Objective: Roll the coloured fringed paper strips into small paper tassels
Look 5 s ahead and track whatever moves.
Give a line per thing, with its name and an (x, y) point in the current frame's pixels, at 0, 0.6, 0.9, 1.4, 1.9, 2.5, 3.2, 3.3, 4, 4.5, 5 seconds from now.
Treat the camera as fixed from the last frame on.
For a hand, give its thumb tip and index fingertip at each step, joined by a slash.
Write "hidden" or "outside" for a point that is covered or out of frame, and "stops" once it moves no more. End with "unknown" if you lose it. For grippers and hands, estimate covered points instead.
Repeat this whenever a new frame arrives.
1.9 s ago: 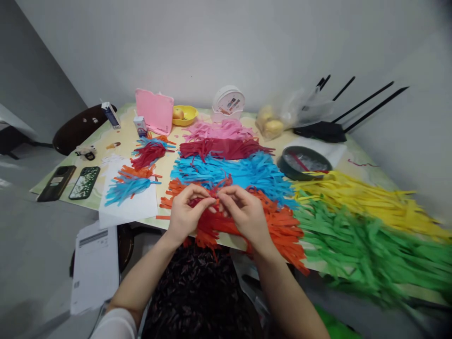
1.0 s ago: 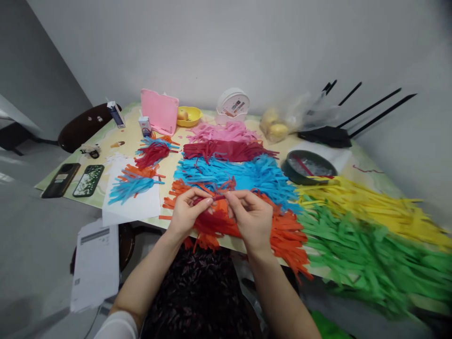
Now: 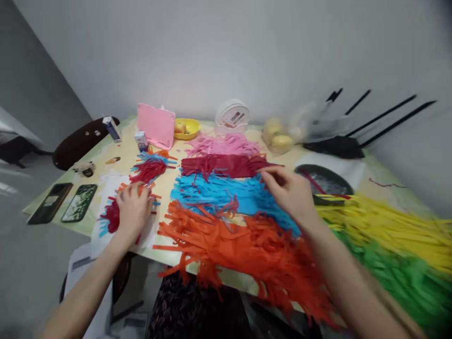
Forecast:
dark red paper tassel: (114, 213) (124, 212) stops
pink fringed paper strip: hidden (220, 143) (223, 142) (225, 141) (206, 105) (210, 173) (231, 241) (231, 246) (244, 256) (235, 258) (235, 259)
left hand: (154, 196)/(153, 192) (228, 168)/(232, 165) (228, 152)/(228, 151) (229, 137)/(228, 137) (181, 76)/(182, 78) (205, 187)/(205, 188) (199, 244)/(216, 232) (201, 247)/(210, 245) (219, 252)/(203, 255) (227, 264)/(207, 253) (226, 263)/(201, 255)
right hand: (260, 173)/(255, 174) (239, 151)/(238, 150) (240, 147)/(238, 149) (236, 144)/(235, 144) (224, 149)/(226, 145) (224, 190)/(216, 170) (268, 252)/(248, 254) (272, 258)/(254, 268) (282, 288)/(250, 236) (244, 263)/(271, 273) (253, 268)/(263, 270)

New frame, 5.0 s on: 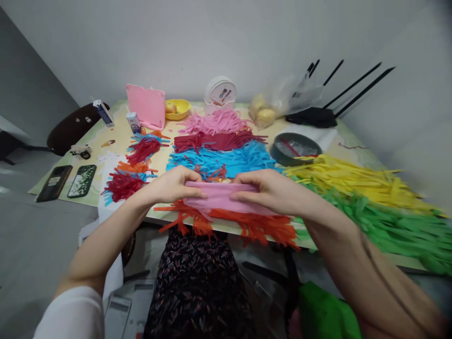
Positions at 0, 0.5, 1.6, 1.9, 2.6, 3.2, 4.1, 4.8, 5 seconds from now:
pink fringed paper strip: (218, 197) (219, 192) (220, 191) (225, 190) (223, 190) (221, 197) (225, 191) (226, 181) (227, 182)
left hand: (209, 196)/(191, 197) (199, 190)/(206, 186) (206, 187)/(204, 188) (204, 188)/(210, 190) (208, 188)/(210, 188) (209, 196)/(213, 199) (212, 179)/(217, 181) (213, 160)/(213, 165) (221, 164)/(218, 167)
right hand: (229, 196)/(237, 200) (240, 189)/(233, 188) (236, 191)/(238, 193) (242, 191)/(240, 193) (237, 188)/(235, 188) (242, 204)/(229, 209) (218, 184)/(214, 187) (281, 131)/(282, 132) (275, 136)/(279, 132)

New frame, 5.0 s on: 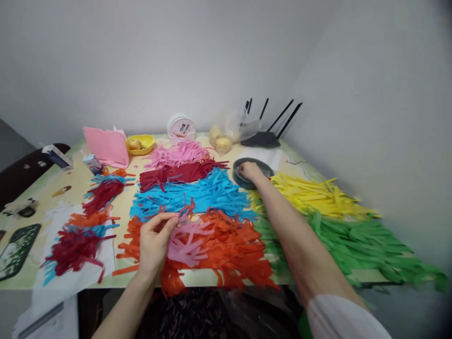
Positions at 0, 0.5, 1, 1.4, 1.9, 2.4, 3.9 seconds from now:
pink fringed paper strip: (186, 238) (173, 257) (139, 306) (130, 338) (133, 326) (133, 322) (120, 274)
left hand: (178, 217)/(177, 218) (177, 225)/(179, 224) (169, 252)/(172, 251) (166, 266)/(170, 264) (170, 263)/(168, 264) (172, 264)/(169, 256) unknown
right hand: (235, 167)/(237, 162) (246, 169)/(243, 168) (172, 255)/(173, 247) (171, 259)/(169, 261) (172, 259)/(172, 258) (171, 256)/(174, 257) (325, 235)/(314, 230)

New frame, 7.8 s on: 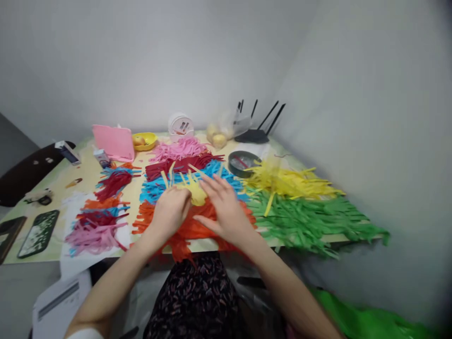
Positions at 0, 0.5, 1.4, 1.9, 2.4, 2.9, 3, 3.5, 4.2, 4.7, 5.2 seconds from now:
yellow fringed paper strip: (195, 190) (195, 210) (198, 212) (195, 215) (197, 214) (197, 212) (198, 212) (198, 214) (198, 216) (200, 216) (201, 226)
left hand: (189, 197)/(190, 199) (181, 205)/(182, 208) (186, 215)/(176, 220) (189, 218)/(177, 219) (182, 213)/(185, 214) (182, 214)/(176, 215) (183, 213)/(180, 209) (182, 214)/(186, 214) (185, 215)/(186, 216) (183, 221)/(190, 224) (195, 228)/(197, 230)
right hand: (205, 210)/(203, 184) (208, 208)/(204, 207) (212, 221)/(199, 200) (203, 213)/(211, 218) (211, 212)/(209, 213) (212, 213)/(212, 214) (211, 213)/(209, 207) (216, 215)/(210, 215) (211, 216)/(209, 215) (216, 216)/(214, 219) (216, 230)/(205, 231)

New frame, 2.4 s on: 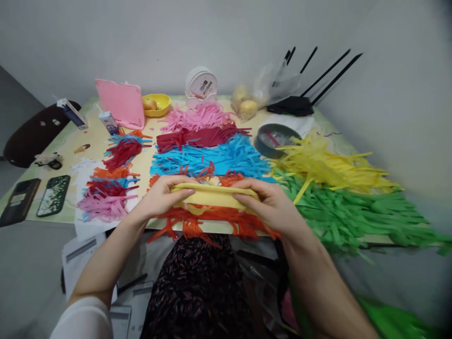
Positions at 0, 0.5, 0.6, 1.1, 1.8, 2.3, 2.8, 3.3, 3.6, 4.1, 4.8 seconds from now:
yellow fringed paper strip: (215, 196) (215, 194) (216, 194) (216, 197) (217, 198) (219, 200) (220, 212) (208, 208) (212, 195) (197, 163) (191, 173)
left hand: (198, 194)/(199, 195) (197, 195)/(189, 195) (198, 194)/(194, 189) (197, 195)/(201, 195) (201, 197)/(201, 197) (198, 203)/(206, 207) (213, 213)/(213, 215) (196, 207)/(204, 203) (200, 190)/(208, 188) (180, 146)/(183, 148) (194, 156)/(193, 158)
right hand: (234, 196)/(229, 196) (235, 197)/(233, 198) (232, 197)/(230, 188) (239, 199)/(232, 199) (233, 200)/(230, 198) (239, 201)/(237, 204) (241, 220)/(229, 221) (209, 215)/(206, 215) (205, 193)/(200, 191) (255, 118)/(253, 121) (247, 127)/(244, 126)

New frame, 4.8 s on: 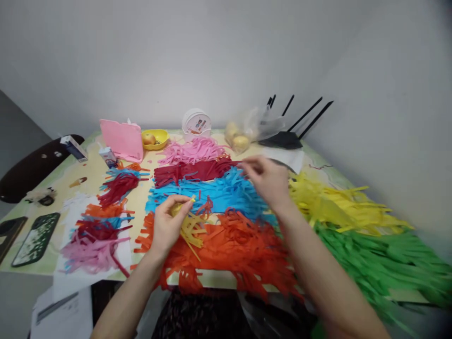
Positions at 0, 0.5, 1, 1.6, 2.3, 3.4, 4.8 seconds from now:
yellow fringed paper strip: (189, 221) (188, 254) (191, 267) (193, 260) (193, 268) (108, 191) (126, 191)
yellow fringed paper strip: (325, 203) (325, 203) (325, 203) (325, 203) (325, 203) (325, 203) (317, 149)
left hand: (192, 203)/(191, 203) (197, 231)/(198, 235) (200, 240)/(194, 242) (198, 241)/(199, 244) (205, 240)/(205, 236) (142, 174)/(143, 176) (280, 128)/(285, 127)
right hand: (244, 169)/(241, 167) (202, 233)/(201, 231) (201, 236)/(200, 237) (202, 237)/(203, 241) (209, 236)/(209, 239) (281, 245)/(275, 238) (328, 201)/(332, 198)

